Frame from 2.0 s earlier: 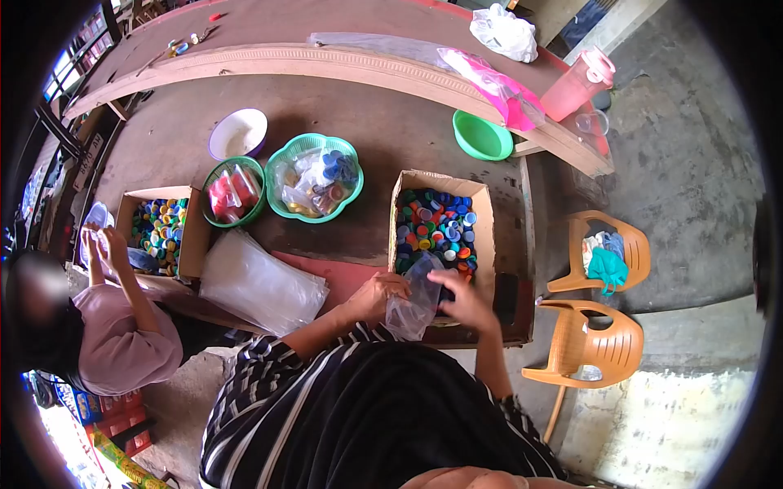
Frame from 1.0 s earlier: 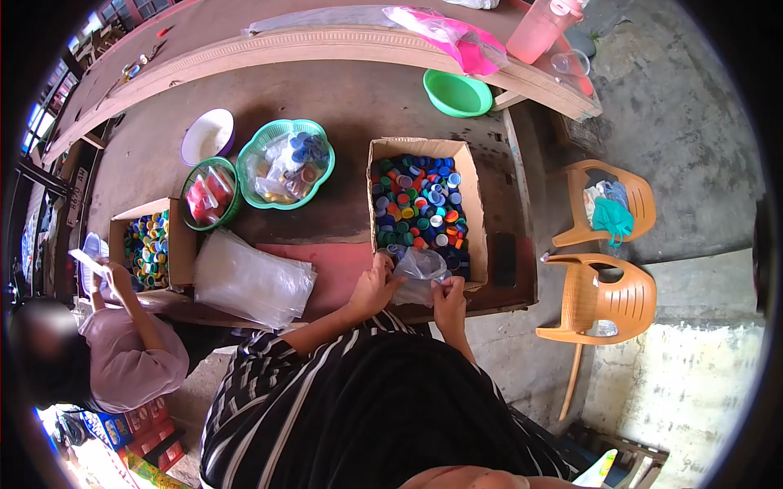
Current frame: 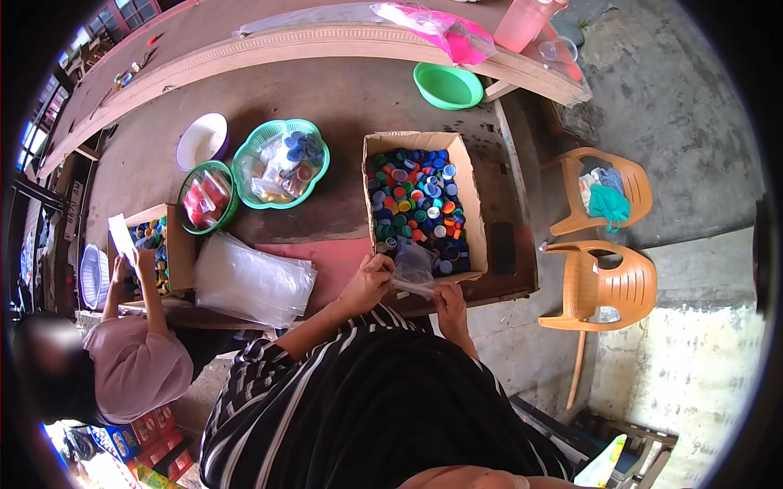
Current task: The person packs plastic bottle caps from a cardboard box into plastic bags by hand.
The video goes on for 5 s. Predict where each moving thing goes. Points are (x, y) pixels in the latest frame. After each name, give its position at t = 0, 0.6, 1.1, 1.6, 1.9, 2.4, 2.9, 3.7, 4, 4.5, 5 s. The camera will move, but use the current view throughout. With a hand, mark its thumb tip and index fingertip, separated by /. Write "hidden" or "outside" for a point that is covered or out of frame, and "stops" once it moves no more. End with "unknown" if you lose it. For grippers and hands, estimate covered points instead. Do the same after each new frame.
clear plastic bag of blue caps: (412, 271) (404, 270) (409, 263) (412, 268) (414, 267) (412, 257) (421, 258) (423, 263) (394, 221) (243, 135) (269, 142)
left hand: (391, 285)/(393, 280) (392, 269)/(386, 262) (404, 283)/(403, 270) (404, 273)/(405, 265) (406, 272)/(408, 263) (411, 266)/(411, 259) (418, 274)/(423, 257) (411, 270)/(416, 256) (402, 243)/(390, 209) (249, 143)/(234, 142) (266, 144)/(263, 128)
right hand: (431, 295)/(433, 290) (424, 286)/(430, 280) (424, 282)/(426, 277) (424, 270)/(426, 264) (417, 261)/(425, 265) (420, 255)/(426, 261) (425, 249)/(427, 257) (439, 240)/(435, 243) (440, 241)/(437, 244) (426, 246)/(430, 248) (423, 248)/(426, 246)

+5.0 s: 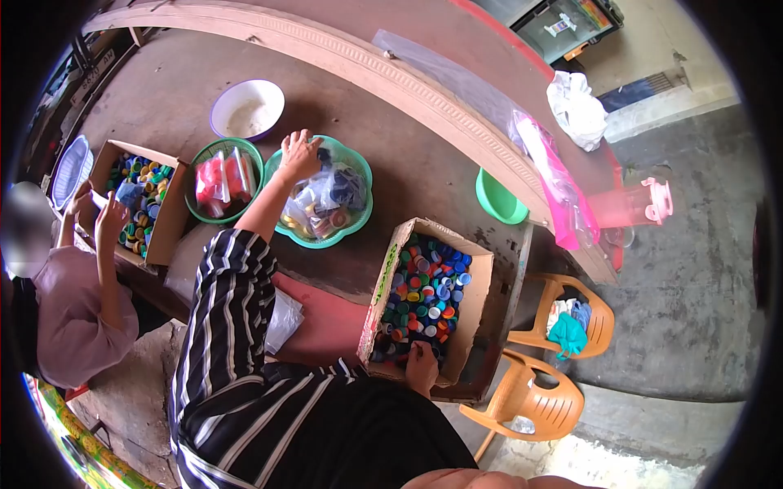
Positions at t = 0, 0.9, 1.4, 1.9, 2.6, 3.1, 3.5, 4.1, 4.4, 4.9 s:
clear plastic bag: hidden hidden hidden hidden hidden hidden hidden (250, 305) (294, 322) (381, 348)
left hand: (314, 160)/(319, 140) (350, 193)/(352, 170) (421, 396)/(430, 386) outside outside outside (270, 329)/(265, 313) (263, 312)/(262, 310) (325, 347)/(321, 341) (376, 356)/(368, 351)
right hand: (414, 345)/(416, 342) (415, 346)/(418, 344) (413, 353)/(417, 349) (409, 357)/(413, 354) (405, 357)/(407, 355) (409, 354)/(410, 353) (412, 354)/(415, 352) (412, 353)/(417, 351) (378, 354)/(380, 343) (408, 351)/(405, 349)

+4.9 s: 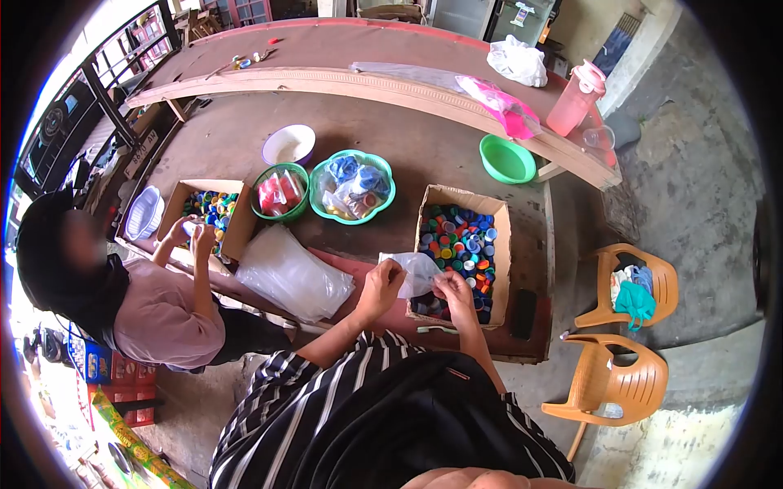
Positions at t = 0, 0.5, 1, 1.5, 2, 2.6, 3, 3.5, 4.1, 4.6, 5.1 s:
clear plastic bag: (411, 274) (408, 288) (404, 278) (408, 266) (411, 258) (404, 269) (400, 278) (405, 280) (401, 276) stops
blue bottle cap: hidden hidden hidden hidden (466, 224) (397, 264) hidden hidden hidden hidden hidden
blue bottle cap: hidden hidden hidden hidden hidden hidden hidden (456, 255) (397, 278) hidden hidden
blue bottle cap: hidden hidden hidden hidden hidden hidden hidden hidden hidden (450, 256) (404, 272)
left hand: (405, 275)/(397, 272) (400, 272)/(398, 267) (387, 284)/(396, 283) (393, 268)/(399, 253) (401, 266)/(404, 244) (392, 279)/(397, 253) (387, 290)/(394, 264) (391, 291)/(400, 263) (383, 287)/(395, 258) (390, 282)/(403, 254) (384, 286)/(398, 258)
right hand: (438, 278)/(436, 279) (422, 288)/(423, 279) (433, 253)/(436, 246) (455, 238)/(456, 231) (464, 225)/(467, 218) (444, 255)/(443, 241) (466, 278)/(464, 271) (462, 259)/(465, 253) (455, 293)/(455, 285) (453, 264)/(454, 250) (447, 292)/(449, 285)

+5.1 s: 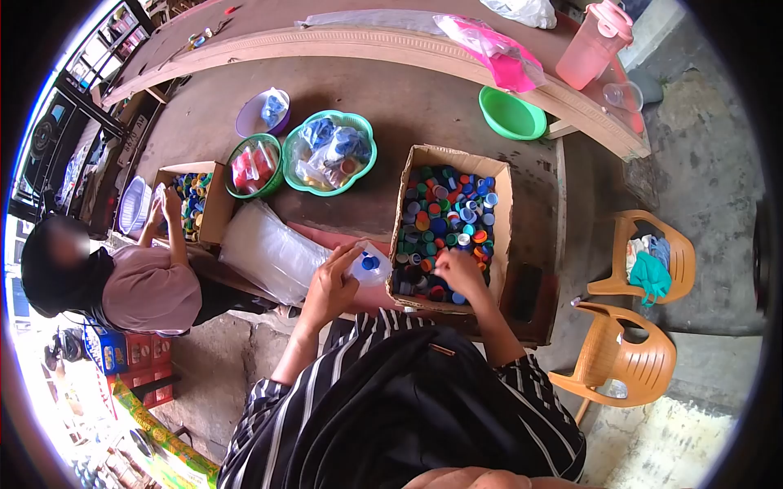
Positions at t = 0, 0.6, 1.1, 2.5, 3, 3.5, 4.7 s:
clear plastic bag: (369, 264) (380, 274) (377, 277) (385, 270) (390, 266) (396, 267) (389, 269)
left hand: (347, 279)/(363, 245) (358, 288)/(377, 254) (354, 293)/(371, 258) (361, 290)/(379, 255) (369, 286)/(386, 250) stops
right hand: (436, 270)/(438, 261) (435, 274)/(442, 262) (443, 252)/(443, 248) (446, 258)/(448, 246) (467, 252)/(467, 244) (453, 259)/(458, 246) (442, 267)/(451, 251)

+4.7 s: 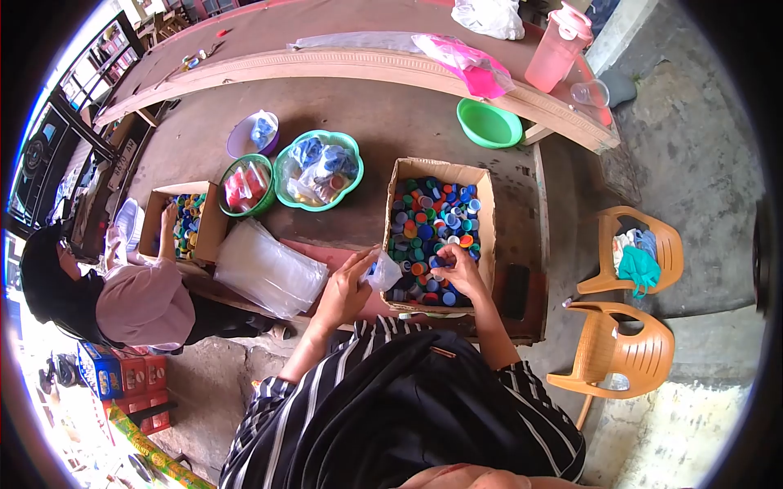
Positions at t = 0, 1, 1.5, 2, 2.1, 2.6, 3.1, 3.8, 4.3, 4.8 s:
clear plastic bag: (383, 270) (375, 264) (379, 268) (374, 266) (372, 267) (377, 268) (375, 257) (394, 245) (395, 241) (396, 237)
left hand: (363, 284)/(377, 252) (356, 281)/(367, 250) (360, 281)/(372, 247) (356, 281)/(366, 249) (354, 282)/(364, 250) (359, 284)/(370, 252) (358, 270)/(367, 240) (375, 258)/(386, 227) (379, 254)/(391, 224) (378, 249)/(389, 220)
right hand: (432, 270)/(440, 255) (433, 244)/(434, 244) (416, 271)/(418, 260) (407, 254)/(408, 244) (410, 270)/(411, 266) (418, 265)/(422, 263) (433, 239)/(434, 232) (416, 244)/(425, 225) (429, 240)/(433, 220) (458, 195)/(455, 187)

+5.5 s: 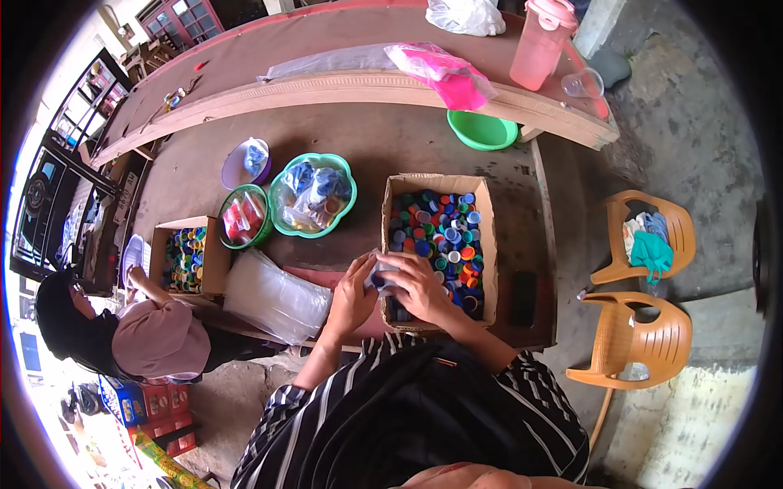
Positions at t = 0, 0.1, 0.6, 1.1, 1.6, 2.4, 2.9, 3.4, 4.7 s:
clear plastic bag: (382, 274) (382, 277) (373, 292) (374, 297) (379, 297) (373, 293) (376, 294) (378, 294) (392, 281)
left hand: (368, 287)/(376, 256) (364, 292)/(372, 261) (357, 308)/(364, 277) (358, 314)/(364, 282) (365, 311)/(370, 279) (357, 310)/(363, 279) (359, 311)/(366, 280) (360, 309)/(368, 279) (375, 296)/(383, 265)
right hand: (392, 282)/(386, 269) (398, 273)/(395, 261) (450, 268)/(451, 256) (452, 268)/(452, 258) (448, 278)/(451, 262) (401, 296)/(399, 290) (413, 283)/(419, 267) (452, 291)/(458, 285) (449, 266)/(455, 253)

